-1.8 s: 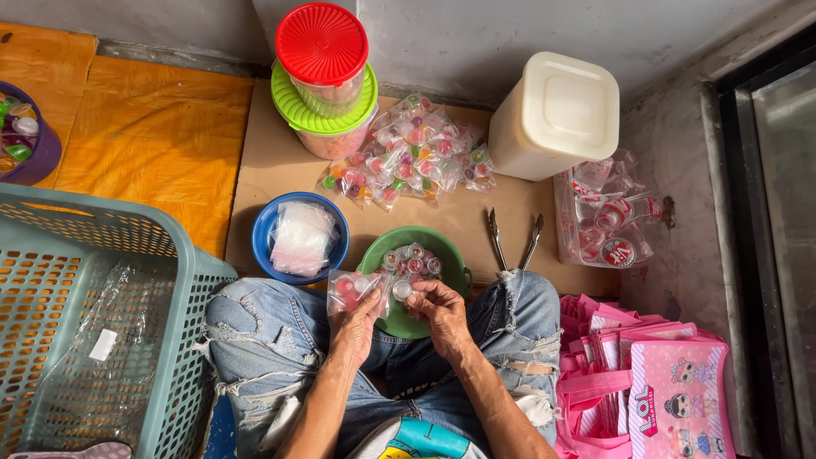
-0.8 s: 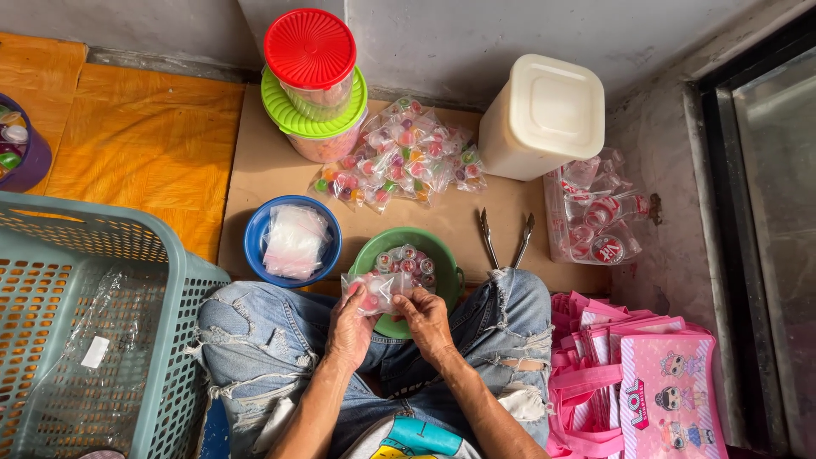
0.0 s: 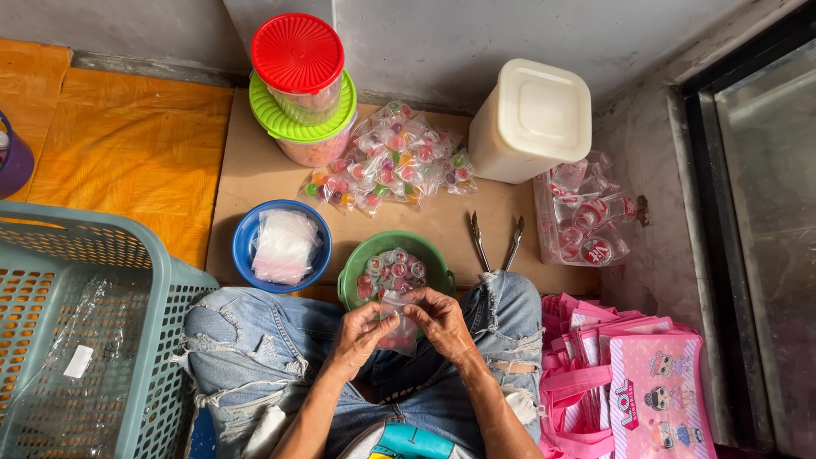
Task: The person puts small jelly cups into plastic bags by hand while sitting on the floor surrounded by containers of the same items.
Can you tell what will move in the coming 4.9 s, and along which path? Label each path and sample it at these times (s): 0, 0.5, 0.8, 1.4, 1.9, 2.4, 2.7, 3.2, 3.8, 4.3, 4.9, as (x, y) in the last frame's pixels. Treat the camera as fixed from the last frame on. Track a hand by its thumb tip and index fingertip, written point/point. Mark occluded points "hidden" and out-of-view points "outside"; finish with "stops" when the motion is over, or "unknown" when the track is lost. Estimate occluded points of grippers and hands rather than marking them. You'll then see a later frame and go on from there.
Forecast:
clear plastic bag of jelly cups: (396, 324) (390, 321) (390, 319) (392, 323) (393, 321) (392, 320) (392, 321) (391, 320) (394, 318) (404, 306) (455, 171)
left hand: (397, 321)/(398, 316) (392, 309)/(391, 309) (388, 305)/(391, 306) (389, 312)/(392, 311) (395, 317)/(387, 300) (396, 318)/(384, 295) (393, 318)/(382, 297) (381, 311)/(369, 299) (379, 308)/(368, 305) (342, 293)/(337, 290) (315, 264)/(298, 260)
right hand: (404, 307)/(400, 302) (411, 301)/(415, 290) (412, 301)/(417, 292) (401, 310)/(407, 298) (400, 315)/(408, 302) (411, 309)/(420, 302) (400, 313)/(412, 306) (412, 305)/(430, 300) (424, 303)/(429, 294) (406, 295)/(405, 297) (417, 277)/(410, 279)

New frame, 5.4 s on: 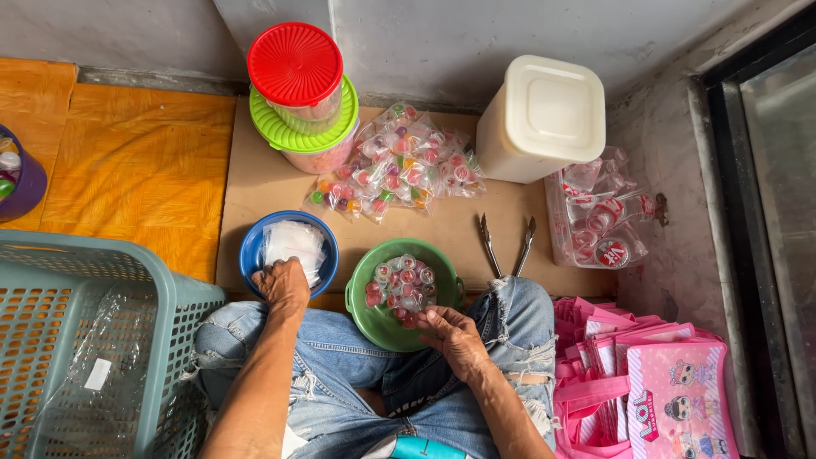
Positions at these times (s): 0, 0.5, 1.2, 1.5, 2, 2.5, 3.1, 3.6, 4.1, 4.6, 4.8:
clear plastic bag of jelly cups: (288, 259) (325, 283) (379, 322) (377, 326) (353, 320) (346, 318) (354, 312) (338, 306) (344, 305) stops
left hand: (296, 282)/(298, 273) (333, 284)/(339, 278) (350, 293)/(355, 294) (393, 329)/(388, 323) (368, 311)/(363, 308) (356, 306)/(356, 307) (376, 310)/(368, 306) (362, 302)/(350, 291) (354, 300)/(347, 291) (354, 300)/(354, 291) (356, 299)/(354, 289)
right hand: (430, 313)/(426, 311) (416, 307)/(415, 297) (408, 321)/(413, 311) (402, 320)/(414, 315) (424, 301)/(428, 294) (420, 291)/(415, 280) (392, 315)/(397, 313) (400, 298)/(398, 290) (388, 320)/(401, 315) (388, 328)/(395, 313) (388, 306)/(402, 291)

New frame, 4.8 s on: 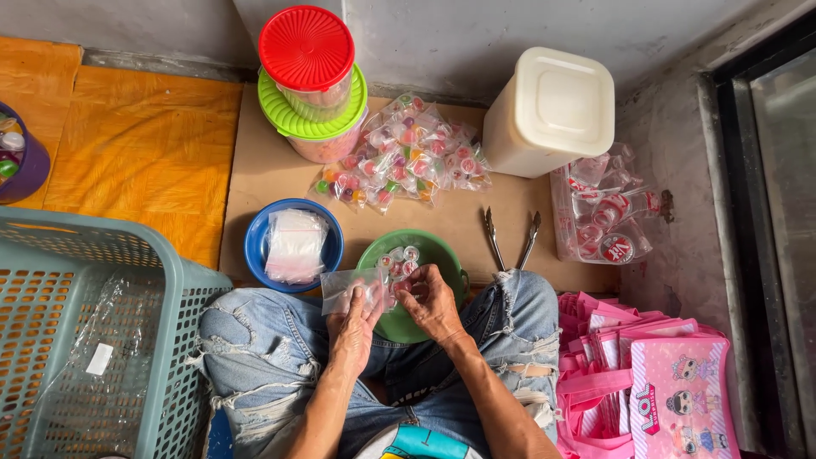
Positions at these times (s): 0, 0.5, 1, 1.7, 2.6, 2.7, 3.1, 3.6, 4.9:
small clear jelly packet: hidden hidden hidden hidden hidden hidden hidden (418, 276) (385, 223)
left hand: (363, 287)/(361, 277) (381, 293)/(369, 278) (377, 292)/(372, 286) (364, 292)/(362, 286) (363, 290)/(354, 284) (362, 293)/(352, 287) (358, 291)/(349, 286) (352, 290)/(344, 282) (375, 290)/(358, 284)
right hand: (394, 294)/(409, 280) (384, 299)/(396, 294) (391, 295)/(401, 288) (432, 273)/(429, 266) (397, 313)/(404, 292) (396, 307)/(402, 292) (403, 315)/(408, 279) (428, 270)/(421, 257) (399, 293)/(405, 273)

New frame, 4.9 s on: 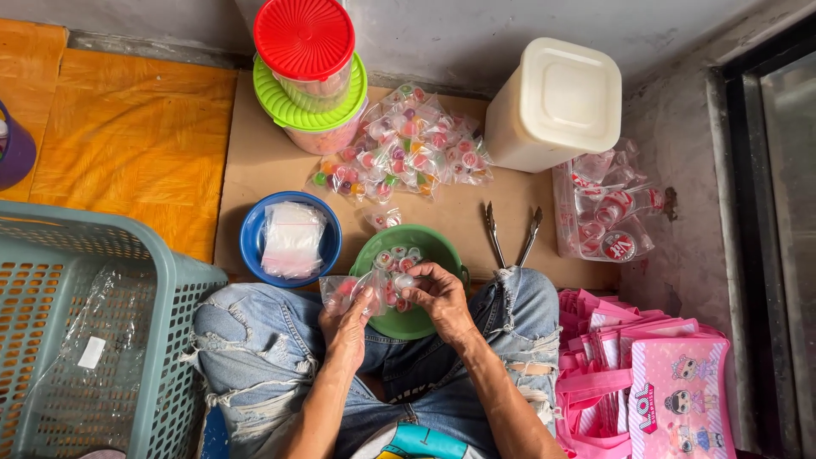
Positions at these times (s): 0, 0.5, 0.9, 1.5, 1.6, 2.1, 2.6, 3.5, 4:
clear plastic bag of jelly cups: (352, 295) (361, 292) (355, 295) (359, 291) (361, 290) (363, 292) (361, 291) (383, 292) (384, 298)
small jelly cup: (403, 283) (386, 293) hidden hidden hidden hidden hidden hidden hidden
small jelly cup: hidden hidden hidden (408, 283) (408, 279) (410, 286) (391, 296) hidden hidden
left hand: (373, 288)/(356, 281) (385, 290)/(366, 280) (381, 291)/(360, 282) (382, 298)/(362, 284) (384, 300)/(364, 284) (384, 293)/(366, 282) (389, 293)/(368, 279) (359, 285)/(371, 278) (373, 293)/(378, 285)
right hand: (398, 292)/(405, 271) (383, 304)/(382, 298) (400, 302)/(406, 298) (399, 294)/(398, 277) (402, 287)/(402, 269) (400, 297)/(408, 280) (390, 295)/(391, 292) (405, 296)/(399, 293) (403, 299)/(400, 298)

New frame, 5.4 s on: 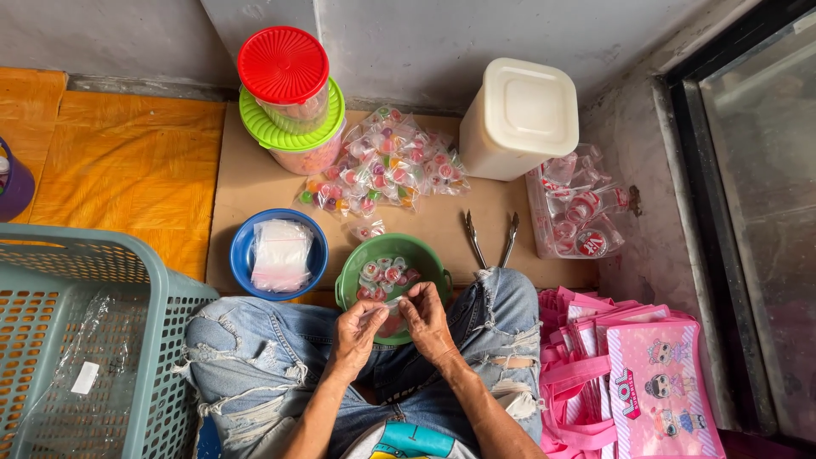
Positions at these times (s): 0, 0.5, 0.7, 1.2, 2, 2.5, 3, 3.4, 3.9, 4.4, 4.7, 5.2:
clear plastic bag of jelly cups: (389, 320) (386, 334) (386, 336) (389, 344) (393, 339) (395, 338) (393, 337) (393, 330) (395, 318) (398, 313) (395, 310) (389, 330)
left hand: (385, 313)/(386, 310) (383, 311)/(386, 313) (385, 312)/(387, 317) (385, 313)/(388, 318) (389, 313)/(393, 316) (387, 312)/(389, 317) (384, 310)/(387, 315) (383, 314)/(371, 299) (383, 314)/(369, 305) (375, 309)/(363, 302) (376, 304)/(378, 305) (383, 313)/(379, 327)
right hand: (403, 299)/(409, 299) (392, 309)/(404, 299) (394, 309)/(404, 300) (394, 309)/(408, 301) (395, 310)/(405, 300) (395, 310)/(408, 298) (398, 307)/(408, 298) (392, 309)/(408, 304) (407, 300)/(421, 299) (412, 295)/(423, 295) (409, 293)/(419, 291) (393, 314)/(402, 305)

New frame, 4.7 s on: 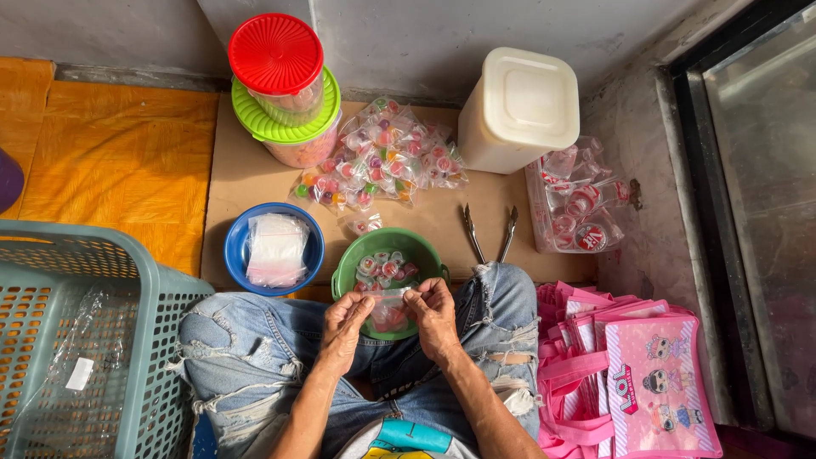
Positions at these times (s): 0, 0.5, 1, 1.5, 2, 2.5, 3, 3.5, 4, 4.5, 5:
clear plastic bag of jelly cups: (389, 310) (382, 331) (372, 329) (370, 318) (388, 296) (394, 192) stops
empty clear zip bag: hidden hidden hidden hidden hidden hidden (272, 253) (353, 287) (351, 308) (325, 302) (325, 299)
left hand: (372, 300)/(374, 301) (379, 309)/(375, 323) (363, 299)/(366, 310) (348, 294)/(355, 304) (352, 290)/(348, 281) (309, 265)/(300, 260) (287, 275)/(294, 275) (334, 273)/(332, 271) (374, 314)/(369, 300) (339, 292)/(335, 293) (343, 289)/(336, 296)
right hand: (405, 289)/(416, 287) (389, 310)/(398, 301) (393, 311)/(408, 304) (420, 295)/(425, 297) (388, 295)/(390, 297) (406, 255)/(410, 255) (377, 341)/(383, 321) (391, 280)/(375, 282) (381, 306)/(393, 320) (398, 297)/(394, 294) (379, 318)/(395, 300)

